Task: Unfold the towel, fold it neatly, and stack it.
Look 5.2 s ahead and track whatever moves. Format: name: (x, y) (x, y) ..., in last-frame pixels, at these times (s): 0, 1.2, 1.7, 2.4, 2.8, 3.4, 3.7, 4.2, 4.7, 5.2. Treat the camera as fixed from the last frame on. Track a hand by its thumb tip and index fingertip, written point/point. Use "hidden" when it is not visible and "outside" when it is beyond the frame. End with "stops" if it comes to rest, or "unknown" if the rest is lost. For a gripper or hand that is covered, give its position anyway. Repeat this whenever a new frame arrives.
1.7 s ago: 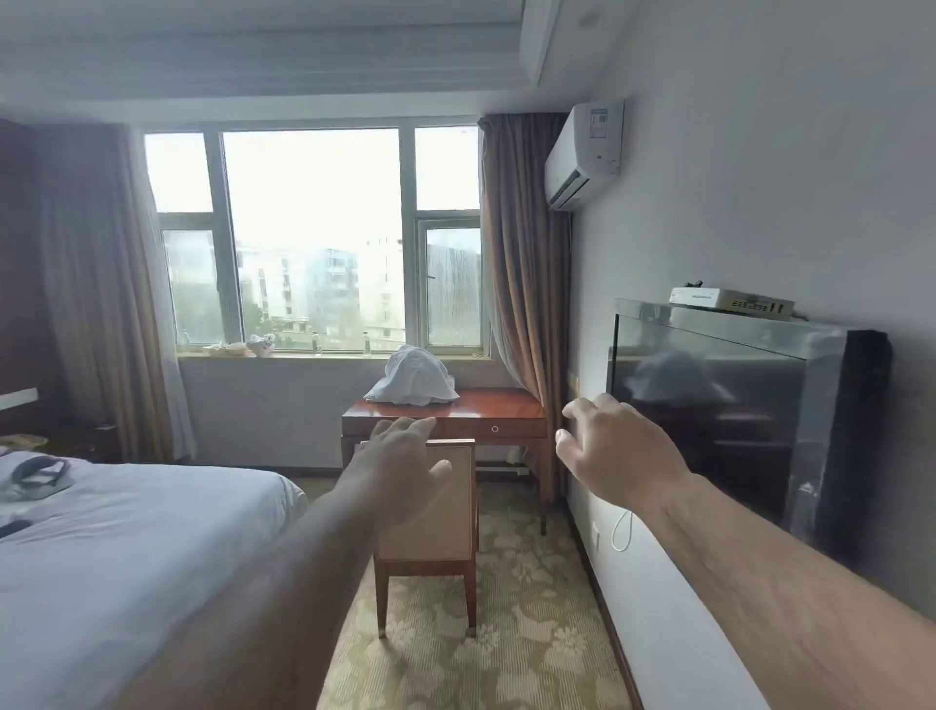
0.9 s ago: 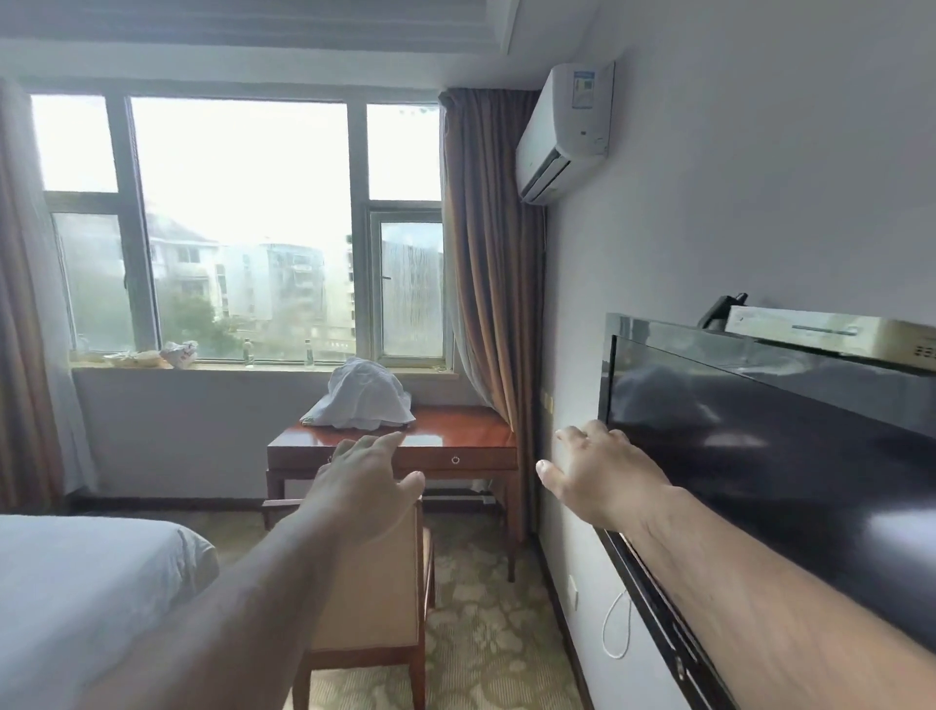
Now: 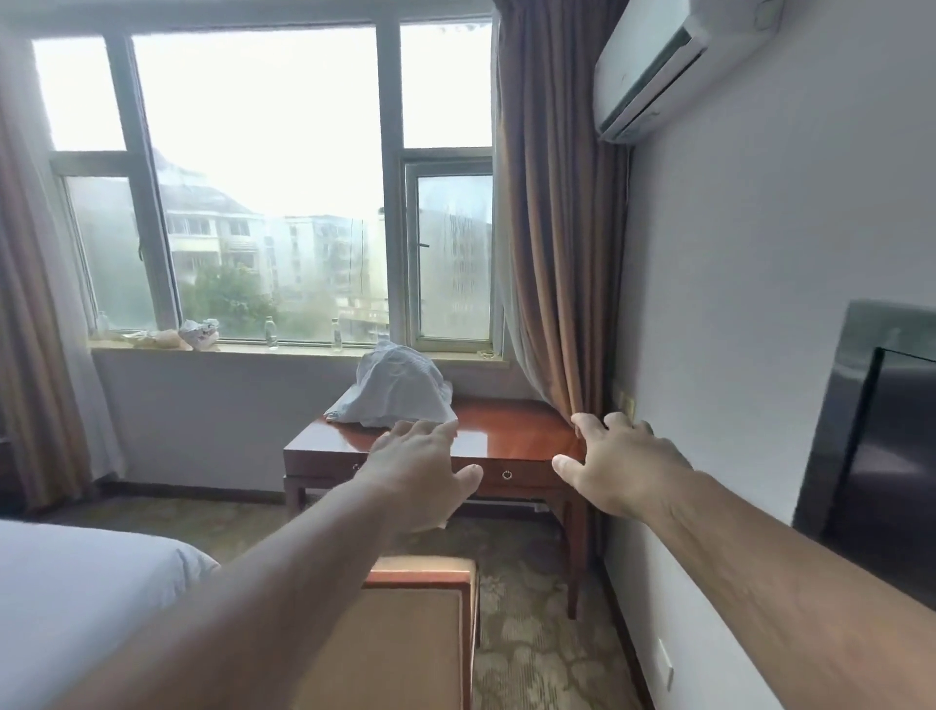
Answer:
white embossed waffle bath mat: (395, 389) (395, 389) (395, 389) (395, 389) (395, 389) (395, 389) (395, 389) (399, 391) (401, 395) (409, 373)
left hand: (478, 457)/(455, 409) (512, 355)/(496, 338) (497, 341)/(485, 330) (471, 336)/(462, 328) (453, 354)/(441, 348) (437, 349)/(423, 342) (424, 352)/(407, 349) (389, 347)/(369, 354) (375, 350)/(369, 364) (390, 332)/(394, 344)
right hand: (554, 449)/(578, 410) (560, 352)/(574, 338) (549, 329)/(557, 324) (515, 334)/(520, 335) (493, 354)/(493, 353) (469, 355)/(470, 357) (449, 358)/(453, 365) (412, 354)/(426, 372) (412, 355)/(413, 367) (420, 339)/(416, 351)

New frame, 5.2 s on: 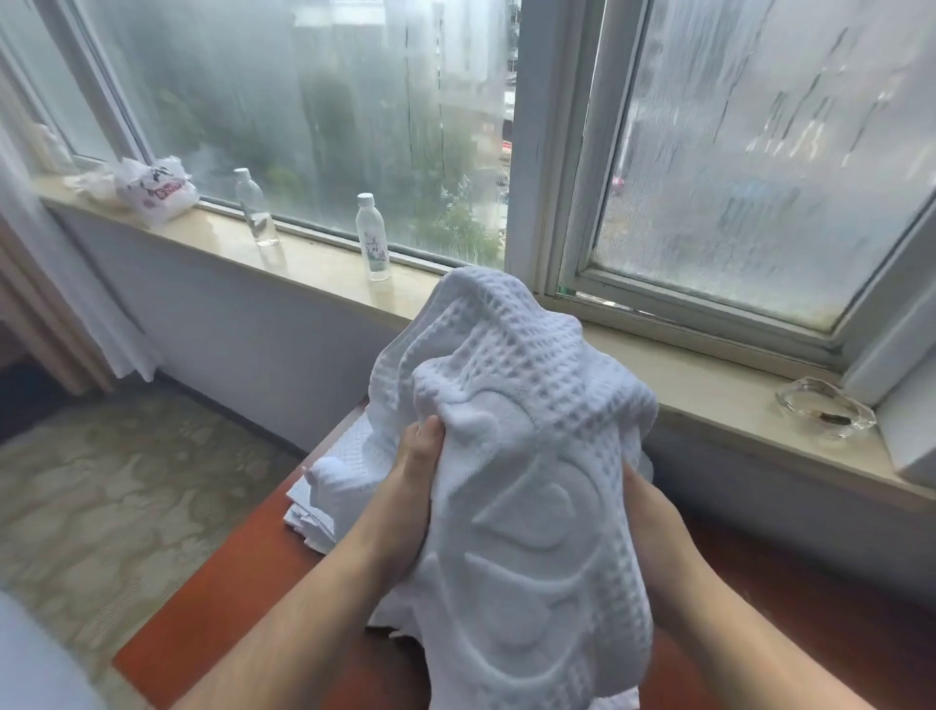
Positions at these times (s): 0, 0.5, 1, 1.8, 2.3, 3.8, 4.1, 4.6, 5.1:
white embossed waffle bath mat: (519, 483) outside outside (839, 694) (677, 549) stops
bundle of crumpled white towels: hidden (465, 513) (465, 513) (465, 513) (465, 513) (512, 544) (526, 559) (805, 706) outside
white hand towel with purple flower logo: hidden hidden (464, 464) (464, 464) (464, 464) (493, 488) (508, 495) (783, 616) outside
left hand: (435, 409)/(467, 418) outside/(876, 589) outside/(910, 601) (810, 653)/(767, 548) (631, 556)/(641, 513) (485, 456)/(485, 478) (497, 457)/(505, 477) (770, 567)/(729, 536) outside

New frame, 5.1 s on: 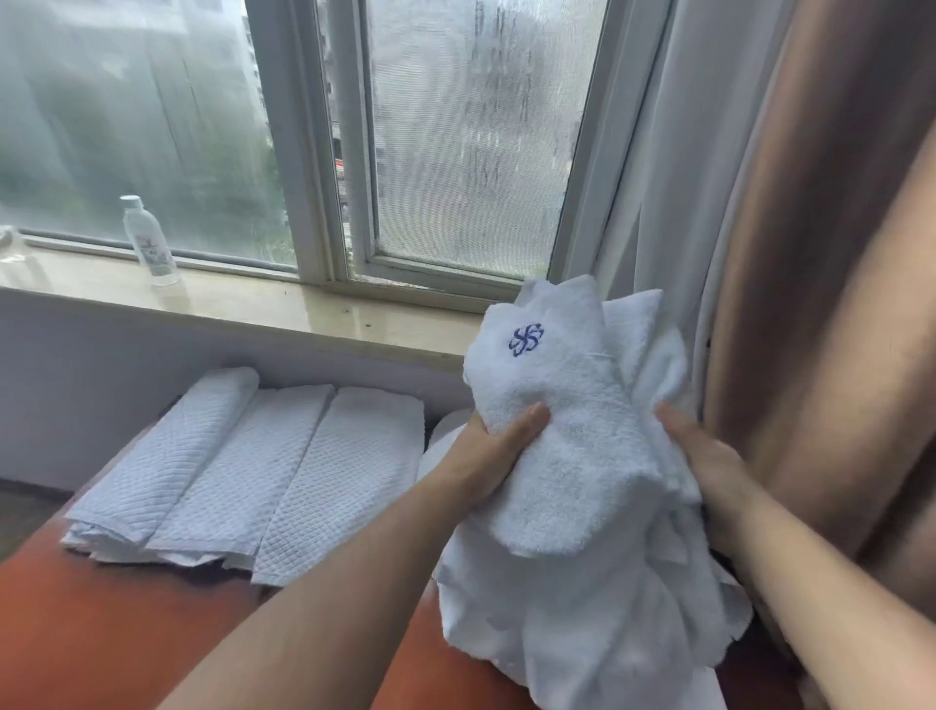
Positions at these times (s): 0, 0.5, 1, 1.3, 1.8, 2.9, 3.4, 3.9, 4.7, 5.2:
bundle of crumpled white towels: (585, 498) (570, 509) (575, 498) (573, 494) (562, 504) (578, 515) stops
white hand towel with purple flower logo: (563, 432) (561, 456) (576, 446) (579, 446) (572, 448) (547, 442) (547, 442) (547, 442) (536, 494) (405, 690)
left hand: (550, 407)/(536, 397) (556, 427)/(528, 403) (566, 412)/(527, 401) (568, 407)/(533, 400) (558, 413)/(526, 399) (421, 470)/(406, 431) (477, 420)/(472, 393) (533, 479)/(532, 432) (512, 509)/(522, 474) (351, 688)/(387, 645)
right hand: (647, 410)/(630, 430) (636, 423)/(651, 402) (614, 415)/(641, 414) (631, 417)/(641, 426) (650, 445)/(667, 431) (570, 464)/(578, 427) (583, 413)/(591, 394) (578, 484)/(591, 465) (558, 512)/(572, 480) (446, 663)/(445, 652)

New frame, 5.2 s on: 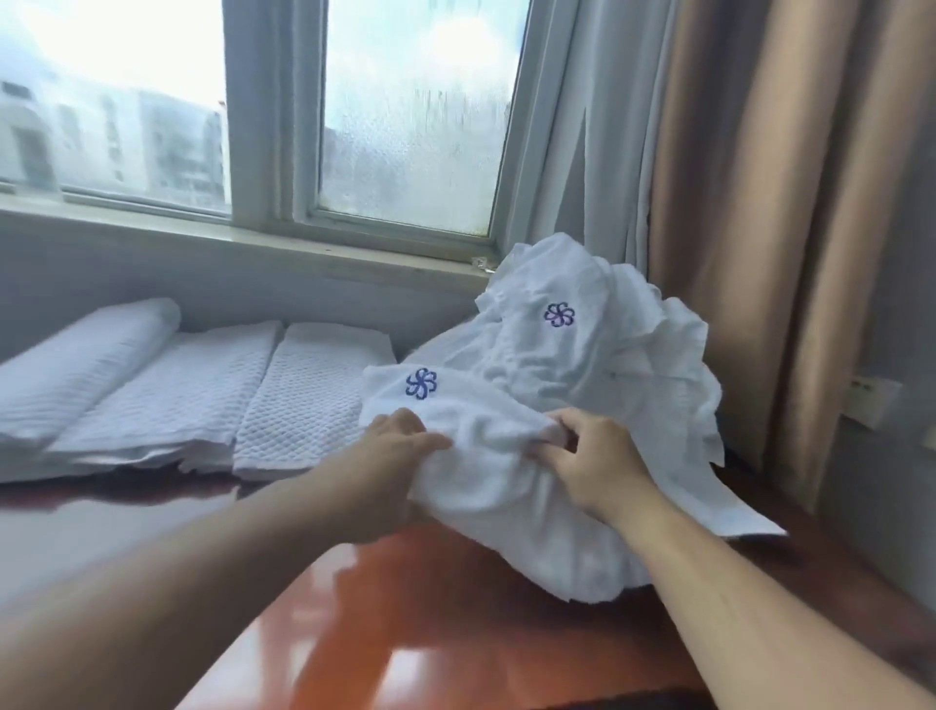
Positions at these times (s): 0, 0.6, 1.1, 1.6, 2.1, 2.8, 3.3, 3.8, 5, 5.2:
white hand towel with purple flower logo: (497, 468) (433, 633) (424, 571) (358, 644) (337, 659) (228, 685) (240, 665) (205, 678) (228, 663) (230, 671)
left hand: (425, 500)/(456, 449) (333, 449)/(334, 488) (336, 394)/(325, 415) (282, 511)/(277, 471) (205, 504)/(216, 420) (294, 574)/(233, 546) (326, 607)/(328, 576) (379, 583)/(349, 530) (355, 590)/(369, 540) (367, 591)/(372, 542)
right hand: (529, 442)/(526, 431) (426, 408)/(454, 420) (453, 477)/(461, 491) (370, 560)/(335, 542) (415, 568)/(422, 569) (320, 637)/(406, 574) (396, 552)/(402, 569) outside/(446, 647) (549, 536)/(540, 521) (606, 526)/(597, 506)

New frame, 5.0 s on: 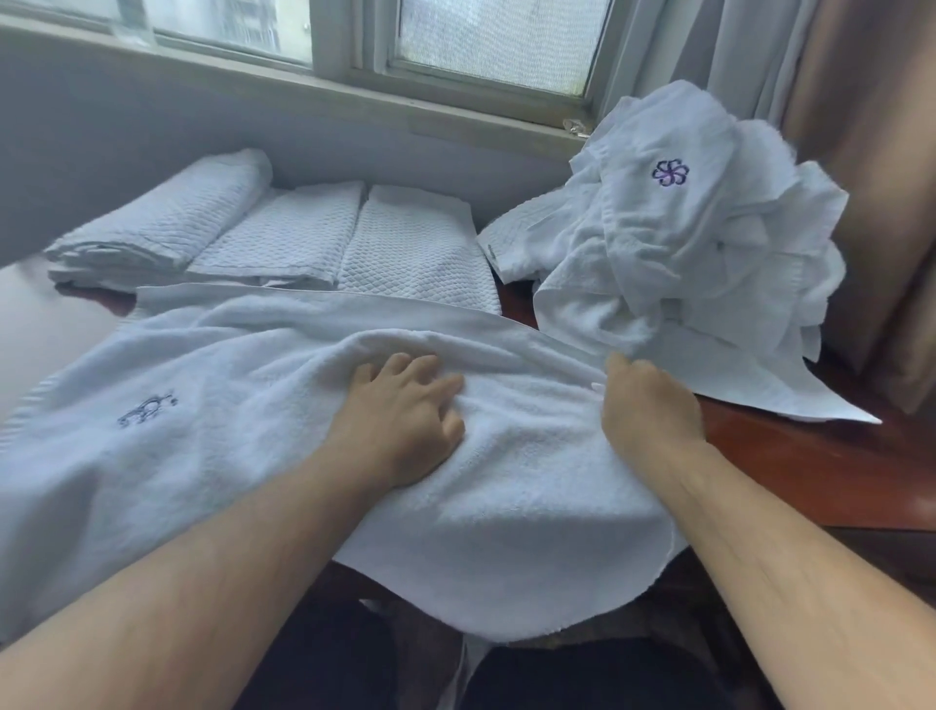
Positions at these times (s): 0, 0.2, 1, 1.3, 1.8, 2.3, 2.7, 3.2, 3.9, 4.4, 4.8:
white hand towel with purple flower logo: (351, 447) (353, 452) (407, 458) (436, 452) (406, 452) (385, 450) (362, 465) (390, 470) (412, 463) (436, 473) (492, 477)
left hand: (455, 406)/(461, 374) (464, 409)/(464, 376) (472, 385)/(444, 347) (432, 388)/(408, 343) (270, 370)/(267, 378) (256, 352)/(262, 327) (228, 423)/(229, 395) (335, 399)/(367, 373) (538, 438)/(518, 408) (574, 426)/(566, 381) (564, 358)/(549, 352)
right hand: (632, 389)/(623, 378) (693, 385)/(685, 368) (547, 397)/(549, 403) (569, 390)/(618, 378) (385, 410)/(401, 386) (438, 470)/(408, 421) (309, 432)/(328, 393) (459, 371)/(460, 404) (635, 399)/(639, 425) (679, 383)/(684, 383) (663, 367)/(682, 418)

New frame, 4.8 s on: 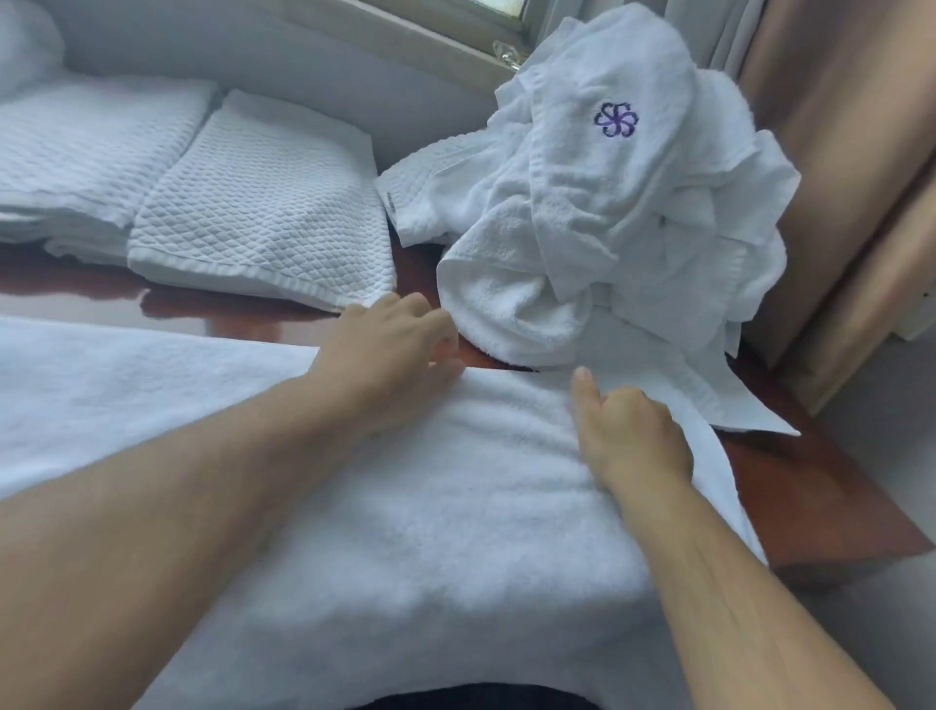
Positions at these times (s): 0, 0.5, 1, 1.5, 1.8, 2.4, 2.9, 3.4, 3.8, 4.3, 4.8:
white hand towel with purple flower logo: (366, 512) (380, 505) (371, 506) (327, 532) (368, 545) (406, 501) (400, 505) (383, 542) (388, 539) (385, 540) (364, 545)
left hand: (469, 357)/(452, 345) (478, 391)/(428, 363) (493, 416)/(500, 355) (437, 415)/(454, 401) (482, 401)/(474, 402) (504, 398)/(483, 354) (518, 405)/(509, 375) (528, 477)/(527, 467) (539, 486)/(522, 470) (548, 487)/(516, 472) (475, 490)/(521, 434)
right hand: (589, 368)/(605, 431) (556, 346)/(576, 366) (572, 376)/(587, 401) (602, 382)/(601, 401) (641, 382)/(635, 415) (615, 337)/(607, 355) (658, 393)/(665, 418) (658, 372)/(660, 422) (675, 429)/(696, 444) (712, 440)/(735, 397) (590, 421)/(608, 438)

